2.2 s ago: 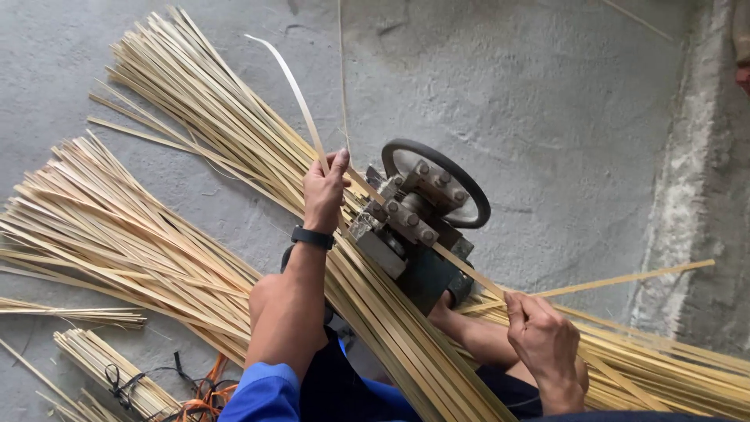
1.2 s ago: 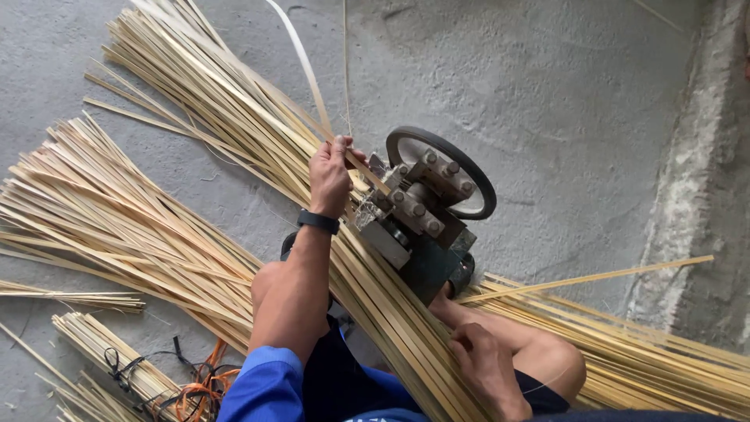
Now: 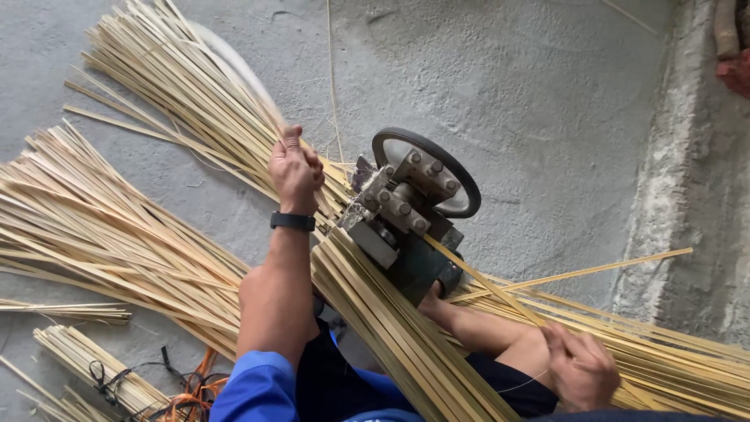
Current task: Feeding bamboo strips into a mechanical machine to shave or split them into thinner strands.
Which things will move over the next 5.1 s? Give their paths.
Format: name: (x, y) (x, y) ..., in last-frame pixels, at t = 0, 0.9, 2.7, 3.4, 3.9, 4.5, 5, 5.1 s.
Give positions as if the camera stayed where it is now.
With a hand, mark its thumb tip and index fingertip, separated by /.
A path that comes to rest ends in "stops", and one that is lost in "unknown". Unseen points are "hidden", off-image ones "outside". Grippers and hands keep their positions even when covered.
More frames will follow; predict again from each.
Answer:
bunch of thin pale bamboo strands: (265, 103) (306, 109) (268, 108) (295, 101) (300, 104) (263, 104) (291, 117) (294, 116)
flat bamboo strip: (504, 295) (361, 186) hidden hidden hidden hidden hidden hidden
flat bamboo strip: hidden hidden hidden (429, 243) (306, 133) hidden hidden hidden
flat bamboo strip: hidden hidden hidden hidden hidden (512, 326) (513, 299) (496, 292)
left hand: (284, 131)/(302, 129) (322, 140)/(332, 148) (292, 126)/(308, 139) (324, 141)/(336, 152) (328, 142)/(340, 151) (292, 132)/(308, 139) (323, 138)/(327, 141) (333, 140)/(333, 143)
right hand: (545, 330)/(557, 322) (499, 306)/(514, 311) unknown

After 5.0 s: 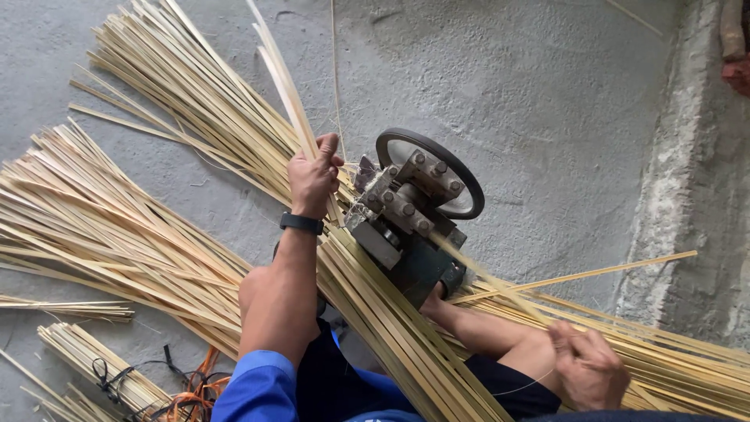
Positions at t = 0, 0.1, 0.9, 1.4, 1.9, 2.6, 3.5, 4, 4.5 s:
bunch of thin pale bamboo strands: (298, 115) (300, 114) (308, 108) (305, 109) (274, 107) (296, 112) (306, 113) (306, 109) (290, 107)
flat bamboo strip: (516, 299) (499, 292) (362, 183) (279, 111) hidden hidden hidden hidden hidden
flat bamboo strip: hidden hidden hidden hidden (510, 317) (561, 333) (431, 238) (304, 124) (279, 114)
flat bamboo strip: hidden hidden hidden hidden hidden (530, 375) (527, 377) (514, 384) hidden
left hand: (329, 136)/(332, 140) (339, 138)/(338, 141) (335, 142)/(341, 153) (329, 139)/(338, 148) (300, 130)/(313, 137) (317, 134)/(330, 143) (352, 149)/(336, 149) (345, 144)/(337, 144) (322, 133)/(327, 137)
right hand: (550, 328)/(560, 324) (536, 323)/(547, 318) (511, 315)/(522, 313) (454, 361)/(457, 357) (543, 359)/(546, 340) (566, 370)/(558, 354) (531, 316)/(537, 309) (540, 369)/(532, 354) unknown

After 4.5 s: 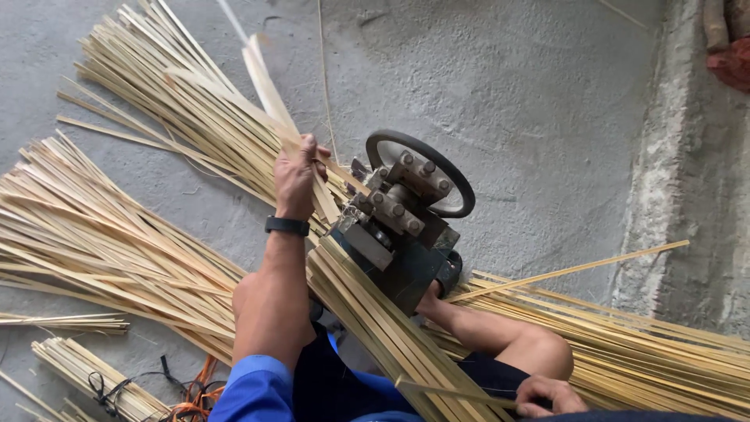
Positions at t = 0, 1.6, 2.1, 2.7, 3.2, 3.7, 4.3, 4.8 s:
bunch of thin pale bamboo strands: (278, 113) (295, 110) (283, 107) (258, 112) (291, 116) (295, 109) (280, 104) (253, 108)
flat bamboo strip: hidden (318, 152) (249, 105) hidden hidden hidden hidden hidden
flat bamboo strip: hidden hidden hidden (524, 321) (474, 273) (354, 186) (250, 107) hidden
flat bamboo strip: hidden hidden hidden hidden hidden hidden (461, 336) (522, 314)
left hand: (312, 137)/(317, 141) (322, 143)/(326, 154) (312, 138)/(319, 149) (282, 132)/(293, 142) (333, 147)/(320, 142) (329, 146)/(326, 142) (313, 140)/(319, 142) (284, 131)/(290, 141)

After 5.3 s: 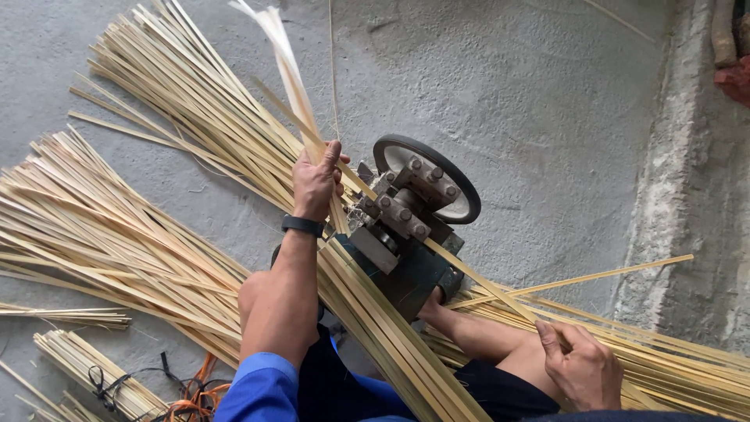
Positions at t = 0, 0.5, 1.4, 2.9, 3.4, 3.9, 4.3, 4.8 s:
bunch of thin pale bamboo strands: (302, 110) (304, 107) (296, 112) (303, 107) (287, 111) (288, 119) (303, 111) (307, 110)
flat bamboo strip: (439, 250) (310, 136) (273, 114) hidden hidden hidden hidden hidden
flat bamboo strip: hidden hidden (457, 328) (317, 142) (243, 100) hidden hidden hidden
flat bamboo strip: hidden hidden hidden hidden (522, 344) (475, 294) (430, 245) (308, 136)
left hand: (336, 143)/(334, 147) (336, 144)/(335, 145) (329, 140)/(329, 141) (338, 146)/(333, 144) (319, 139)/(322, 141) (315, 138)/(314, 150) (334, 149)/(330, 150) (337, 148)/(334, 147)
right hand: (540, 325)/(549, 327) (474, 358)/(476, 355) (494, 354)/(499, 351) (483, 345)/(487, 339) (557, 380)/(560, 361) unknown

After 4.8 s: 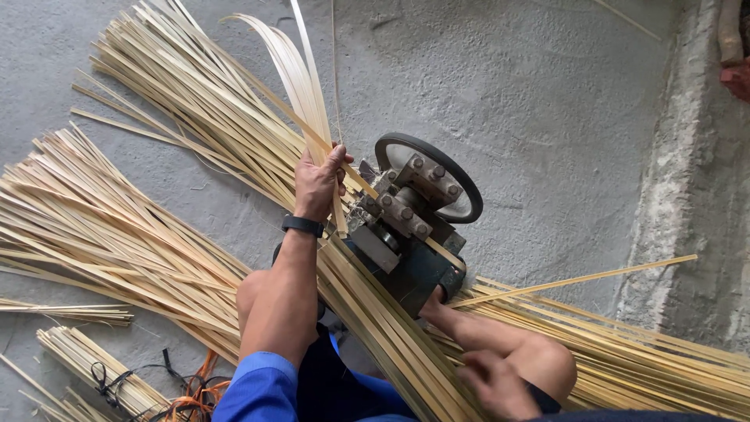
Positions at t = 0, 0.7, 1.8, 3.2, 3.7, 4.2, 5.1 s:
bunch of thin pale bamboo strands: (309, 108) (269, 111) (312, 111) (293, 117) (300, 119) (305, 114) (290, 113)
flat bamboo strip: hidden (541, 327) (342, 167) hidden hidden hidden hidden
flat bamboo strip: hidden hidden hidden (520, 321) (426, 244) (303, 124) hidden
left hand: (339, 146)/(336, 145) (299, 130)/(305, 140) (344, 154)/(336, 148) (331, 146)/(323, 150) (343, 153)/(332, 152) (339, 149)/(333, 143) (315, 135)/(318, 146)
right hand: (461, 367)/(462, 349) (562, 367)/(567, 351) (504, 349)/(511, 345) (544, 410)/(555, 397) (548, 332)/(556, 330) (446, 362)/(453, 354) (605, 417)/(602, 397)

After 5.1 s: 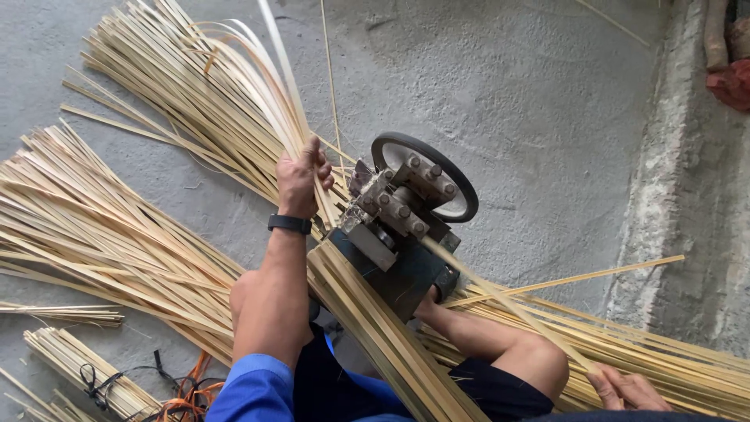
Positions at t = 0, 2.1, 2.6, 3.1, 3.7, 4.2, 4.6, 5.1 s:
bunch of thin pale bamboo strands: (285, 115) (12, 216) (116, 270) (118, 258) stops
bundle of greenish bamboo strips: (382, 336) (382, 336) (382, 336) (370, 303) (427, 355) (415, 352) (416, 342) (411, 344)
flat bamboo strip: hidden hidden hidden hidden hidden hidden (458, 335) (531, 321)
left hand: (310, 137)/(313, 147) (83, 255)/(90, 248) (197, 319)/(203, 324) (239, 307)/(201, 299) (413, 392)/(405, 328) (404, 369)/(387, 308) (398, 364)/(386, 308) (348, 280)/(350, 273)

